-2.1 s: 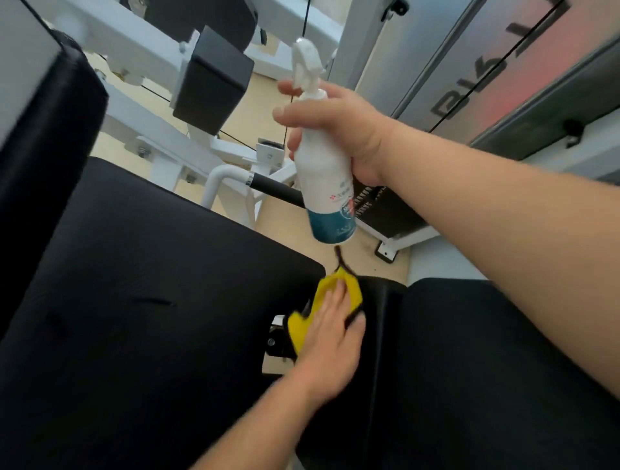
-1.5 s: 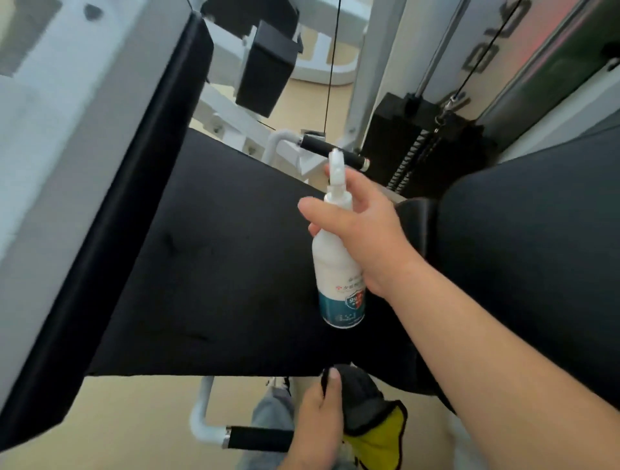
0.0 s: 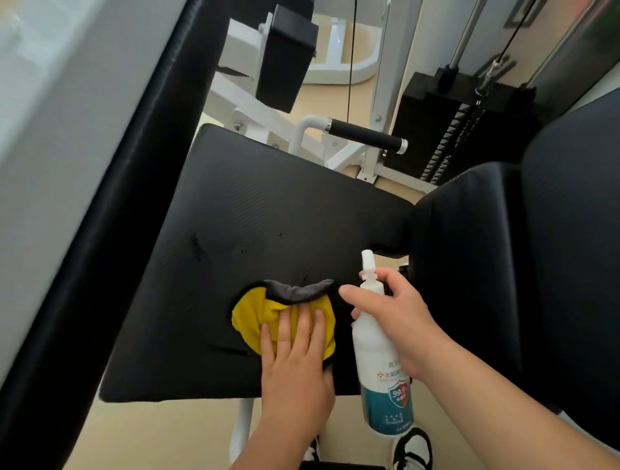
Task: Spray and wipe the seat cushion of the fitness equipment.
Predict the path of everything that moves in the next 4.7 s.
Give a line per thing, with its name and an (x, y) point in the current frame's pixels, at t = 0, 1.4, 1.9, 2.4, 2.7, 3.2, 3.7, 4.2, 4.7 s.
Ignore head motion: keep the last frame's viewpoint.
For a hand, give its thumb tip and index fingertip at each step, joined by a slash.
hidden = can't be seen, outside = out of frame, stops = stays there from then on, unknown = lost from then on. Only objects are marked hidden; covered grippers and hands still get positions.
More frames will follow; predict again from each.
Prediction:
white and teal spray bottle: (379, 357) (383, 284) (388, 282) (353, 334) (354, 349) (354, 367) (397, 388) (411, 421) (373, 407)
yellow and gray cleaning cloth: (283, 318) (286, 169) (365, 203) (209, 274) (206, 277) (196, 340) (307, 354) (358, 326) (188, 297)
left hand: (332, 377)/(318, 322) (325, 196)/(322, 168) (378, 261)/(394, 225) (269, 282)/(237, 252) (267, 291)/(250, 255) (261, 351)/(237, 314) (346, 407)/(353, 354) (384, 366)/(366, 325) (237, 327)/(221, 283)
right hand: (341, 288)/(354, 274) (364, 220)/(382, 215) (372, 219)/(391, 209) (319, 270)/(332, 257) (312, 291)/(325, 274) (310, 305)/(324, 285) (354, 329)/(368, 306) (373, 355)/(387, 329) (331, 335)/(345, 313)

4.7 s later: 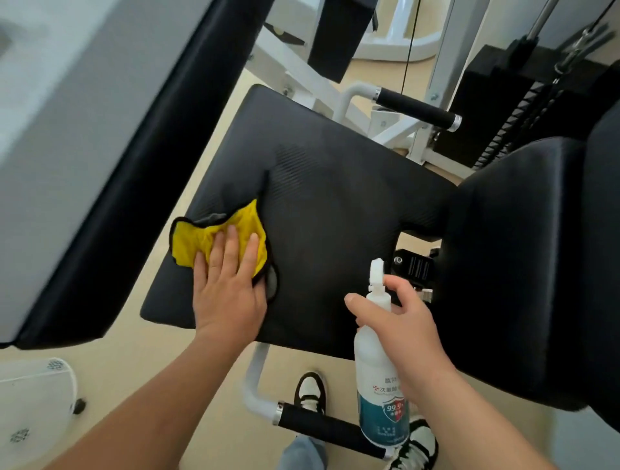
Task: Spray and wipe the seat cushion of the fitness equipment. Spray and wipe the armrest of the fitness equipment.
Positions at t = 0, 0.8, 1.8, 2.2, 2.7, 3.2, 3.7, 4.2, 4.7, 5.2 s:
white and teal spray bottle: (379, 366) (369, 372) (377, 374) (409, 312) (416, 312) (472, 370) hidden (204, 400) (200, 381) (190, 352)
yellow and gray cleaning cloth: (221, 242) (270, 251) (205, 266) (297, 209) (405, 232) (333, 365) outside outside outside hidden
left hand: (261, 277)/(252, 235) (314, 293)/(309, 246) (246, 301)/(226, 261) (336, 235)/(320, 195) (411, 281)/(423, 252) (363, 372)/(368, 367) (140, 315)/(123, 352) outside outside unknown
right hand: (347, 293)/(364, 276) (332, 305)/(345, 294) (347, 306)/(353, 283) (382, 236)/(401, 231) (411, 243)/(433, 235) (412, 246)/(450, 216) (91, 326)/(218, 189) (22, 326)/(105, 259) (52, 330)/(117, 280) (28, 302)/(116, 249)

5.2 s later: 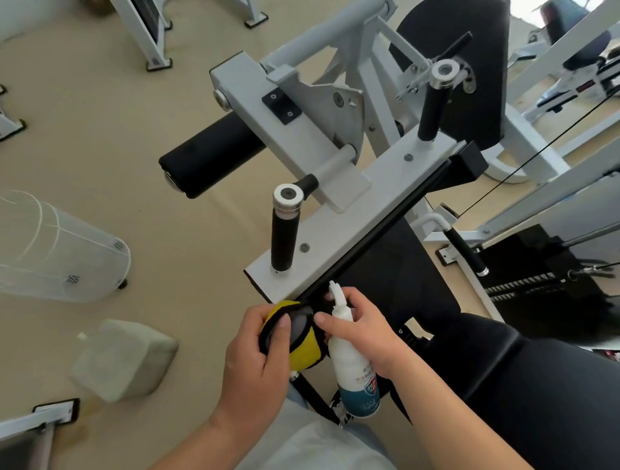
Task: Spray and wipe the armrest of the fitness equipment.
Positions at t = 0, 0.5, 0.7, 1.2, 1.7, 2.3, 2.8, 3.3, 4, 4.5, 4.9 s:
white and teal spray bottle: (351, 357) (389, 362) (393, 361) (395, 342) (416, 304) (392, 301) (429, 299) (449, 310) (354, 372) (310, 410) (257, 405)
yellow and gray cleaning cloth: (295, 336) (341, 262) (363, 240) (313, 284) (358, 247) (324, 274) (394, 212) (426, 172) (281, 308) (272, 313) (199, 297)
left hand: (284, 312)/(292, 313) (343, 300)/(366, 267) (355, 282)/(373, 252) (309, 318)/(327, 292) (356, 282)/(365, 262) (318, 319)/(320, 320) (379, 253)/(392, 231) (407, 221)/(422, 198) (303, 373)/(282, 359) (242, 331)/(253, 321) (217, 259)/(216, 274)
right hand: (315, 318)/(325, 300) (359, 311)/(369, 296) (364, 308)/(372, 293) (373, 285)/(380, 275) (393, 255)/(401, 245) (369, 248)/(375, 249) (409, 246)/(418, 240) (443, 252)/(446, 248) (339, 304)/(356, 292) (331, 339)/(353, 333) (261, 328)/(295, 316)

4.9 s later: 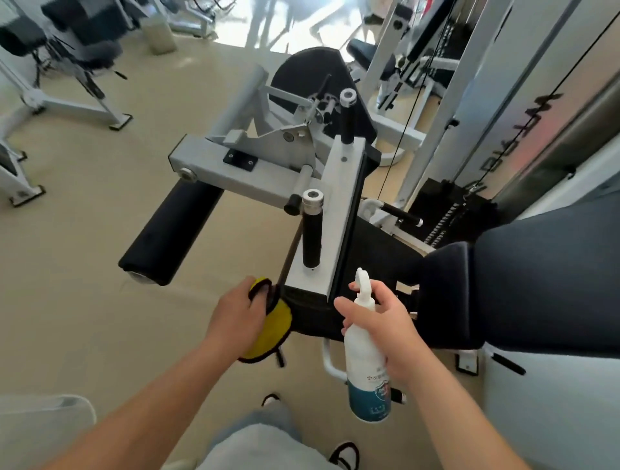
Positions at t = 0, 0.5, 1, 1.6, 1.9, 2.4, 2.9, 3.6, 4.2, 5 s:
white and teal spray bottle: (366, 355) (285, 325) (269, 312) (245, 273) (239, 268) (234, 289) (234, 301) (250, 289) (279, 300) (347, 159)
yellow and gray cleaning cloth: (265, 322) (259, 246) (251, 188) (273, 188) (267, 192) (293, 208) (305, 243) (311, 218) (297, 243) (304, 38)
left hand: (263, 284)/(268, 296) (248, 209)/(253, 222) (251, 173)/(265, 158) (283, 165)/(283, 165) (272, 158)/(290, 175) (265, 256)/(314, 206) (321, 256)/(333, 245) (338, 219)/(329, 205) (315, 242)/(310, 243) (310, 8)/(304, 1)
right hand: (337, 300)/(349, 285) (274, 271)/(299, 263) (271, 255)/(300, 259) (264, 232)/(289, 240) (267, 228)/(284, 237) (260, 242)/(291, 260) (263, 254)/(297, 273) (277, 242)/(315, 258) (293, 237)/(331, 245) (329, 125)/(352, 121)

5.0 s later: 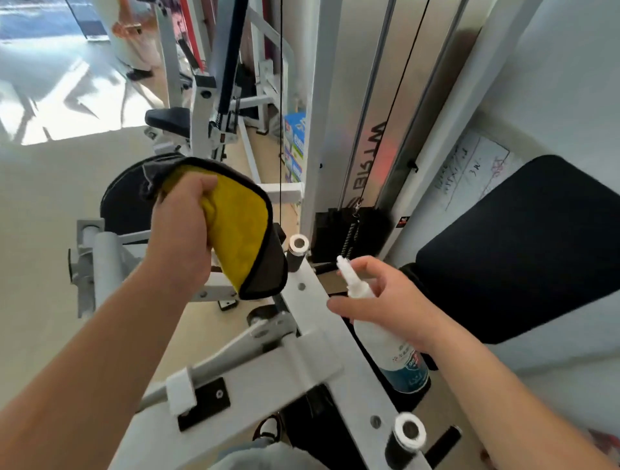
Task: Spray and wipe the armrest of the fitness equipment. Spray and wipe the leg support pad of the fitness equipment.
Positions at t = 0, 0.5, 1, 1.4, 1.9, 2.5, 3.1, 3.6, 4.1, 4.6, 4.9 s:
white and teal spray bottle: (383, 334) (323, 294) (322, 291) (342, 308) (349, 308) (355, 306) (360, 303) (418, 319) outside outside outside
yellow and gray cleaning cloth: (228, 221) (242, 262) (238, 263) (284, 246) (302, 236) (300, 240) (305, 264) (287, 299) outside outside outside
left hand: (217, 184)/(204, 179) (245, 239)/(237, 243) (241, 242)/(231, 247) (283, 280)/(295, 267) (322, 253)/(319, 243) (323, 265)/(318, 252) (300, 217)/(308, 237) (273, 204)/(303, 235) outside outside outside
right hand: (328, 303)/(337, 276) (290, 296)/(299, 268) (287, 291)/(298, 265) (299, 299)/(311, 270) (307, 296)/(317, 267) (314, 287)/(325, 261) (314, 283)/(328, 254) (346, 291)/(352, 225) outside outside outside

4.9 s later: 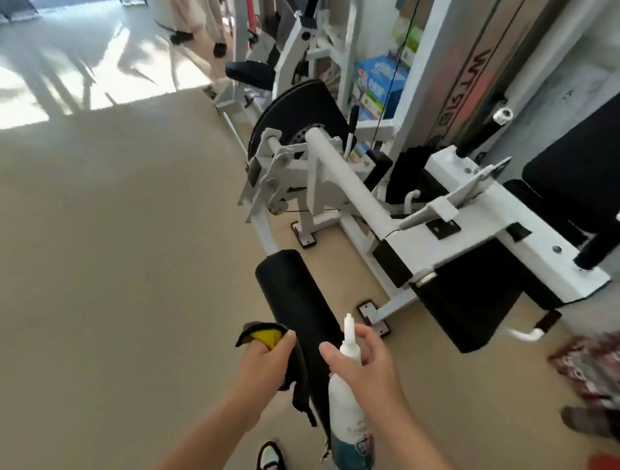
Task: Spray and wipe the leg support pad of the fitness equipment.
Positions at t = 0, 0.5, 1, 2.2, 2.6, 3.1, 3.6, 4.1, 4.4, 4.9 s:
white and teal spray bottle: (349, 403) (333, 385) (254, 363) (289, 448) (299, 448) (310, 467) outside (321, 467) (314, 440) (290, 425)
yellow and gray cleaning cloth: (279, 357) (299, 329) (258, 298) (311, 335) (280, 267) (306, 303) (342, 383) (296, 263) (300, 282) (281, 290)
left hand: (294, 334)/(294, 356) (313, 315)/(305, 331) (274, 292)/(259, 300) (310, 388)/(342, 363) (283, 291)/(298, 269) (293, 326)/(318, 310) (337, 447)/(364, 428) (297, 280)/(303, 266) (314, 311)/(323, 294) (284, 322)/(302, 301)
right hand: (322, 345)/(339, 327) (321, 332)/(338, 332) (279, 314)/(291, 326) (312, 386)/(351, 392) (314, 377)/(358, 388) (318, 397)/(356, 391) (340, 419)/(383, 429) (334, 398)/(371, 404) (323, 378)/(339, 381) (300, 361)/(311, 368)

